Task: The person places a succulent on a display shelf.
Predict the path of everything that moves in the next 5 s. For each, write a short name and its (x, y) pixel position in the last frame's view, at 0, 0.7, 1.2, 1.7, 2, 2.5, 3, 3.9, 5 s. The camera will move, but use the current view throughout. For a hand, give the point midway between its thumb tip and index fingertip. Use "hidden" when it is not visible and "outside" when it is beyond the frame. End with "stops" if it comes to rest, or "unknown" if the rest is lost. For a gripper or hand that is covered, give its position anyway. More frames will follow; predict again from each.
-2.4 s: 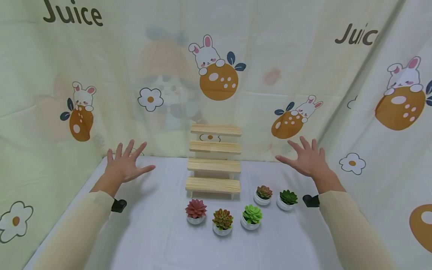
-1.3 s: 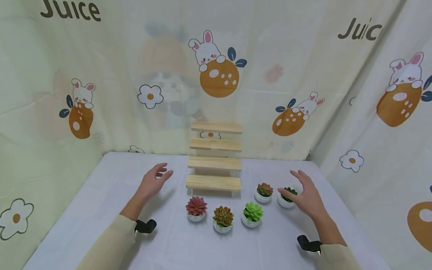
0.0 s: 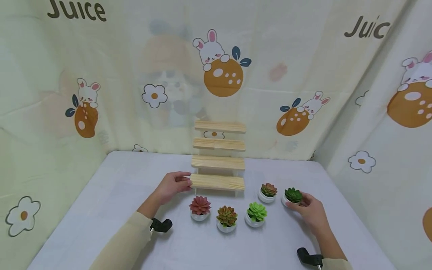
dark green succulent in white pot: (292, 198) (292, 198) (291, 194) (288, 182) (282, 175) (265, 165) (252, 159) (232, 140) (212, 121)
right hand: (296, 195) (296, 196) (293, 192) (292, 180) (286, 173) (270, 165) (257, 158) (237, 141) (217, 123)

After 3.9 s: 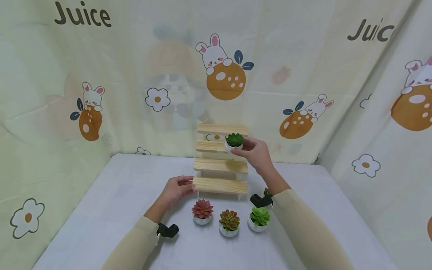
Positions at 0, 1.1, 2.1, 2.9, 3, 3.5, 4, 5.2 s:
dark green succulent in white pot: (234, 143) (214, 124) (211, 120) stops
right hand: (240, 144) (220, 126) (217, 123) (225, 124) (228, 124) (244, 141) (262, 160) (265, 212)

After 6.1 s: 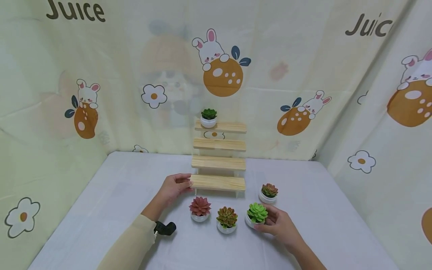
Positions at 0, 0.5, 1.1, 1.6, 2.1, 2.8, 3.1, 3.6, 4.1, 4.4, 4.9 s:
light green succulent in white pot: (257, 215) (257, 215) (253, 209) (247, 196) (245, 186) (242, 174) (242, 169) (242, 159) (242, 149) (240, 141) (237, 128)
right hand: (261, 212) (260, 213) (259, 205) (253, 194) (250, 185) (248, 173) (247, 168) (247, 159) (247, 149) (245, 141) (243, 129)

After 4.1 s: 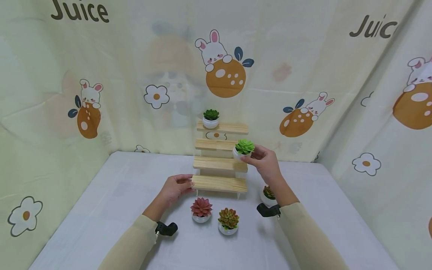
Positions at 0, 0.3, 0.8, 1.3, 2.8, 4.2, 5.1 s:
light green succulent in white pot: (244, 150) (242, 142) (240, 129) (236, 122) stops
right hand: (249, 150) (247, 143) (245, 130) (241, 123) (245, 123) (268, 158) (274, 189)

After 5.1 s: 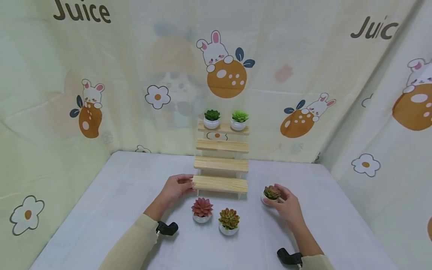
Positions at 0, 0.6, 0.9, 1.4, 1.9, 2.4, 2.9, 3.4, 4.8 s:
small pink-green succulent in white pot: (271, 196) (271, 196) (270, 196) (270, 196) (271, 196) (269, 194) (269, 182) (265, 169) (229, 146)
right hand: (274, 189) (274, 192) (274, 192) (275, 192) (275, 192) (273, 190) (272, 179) (268, 165) (235, 144)

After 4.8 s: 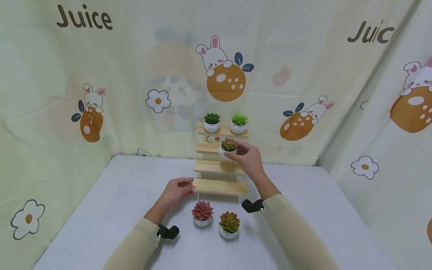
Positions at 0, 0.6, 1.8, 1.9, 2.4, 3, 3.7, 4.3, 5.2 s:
small pink-green succulent in white pot: (229, 149) (218, 143) (210, 141) stops
right hand: (234, 147) (224, 142) (218, 140) (219, 141) (226, 154) (236, 187) (235, 219) (235, 222) (235, 224)

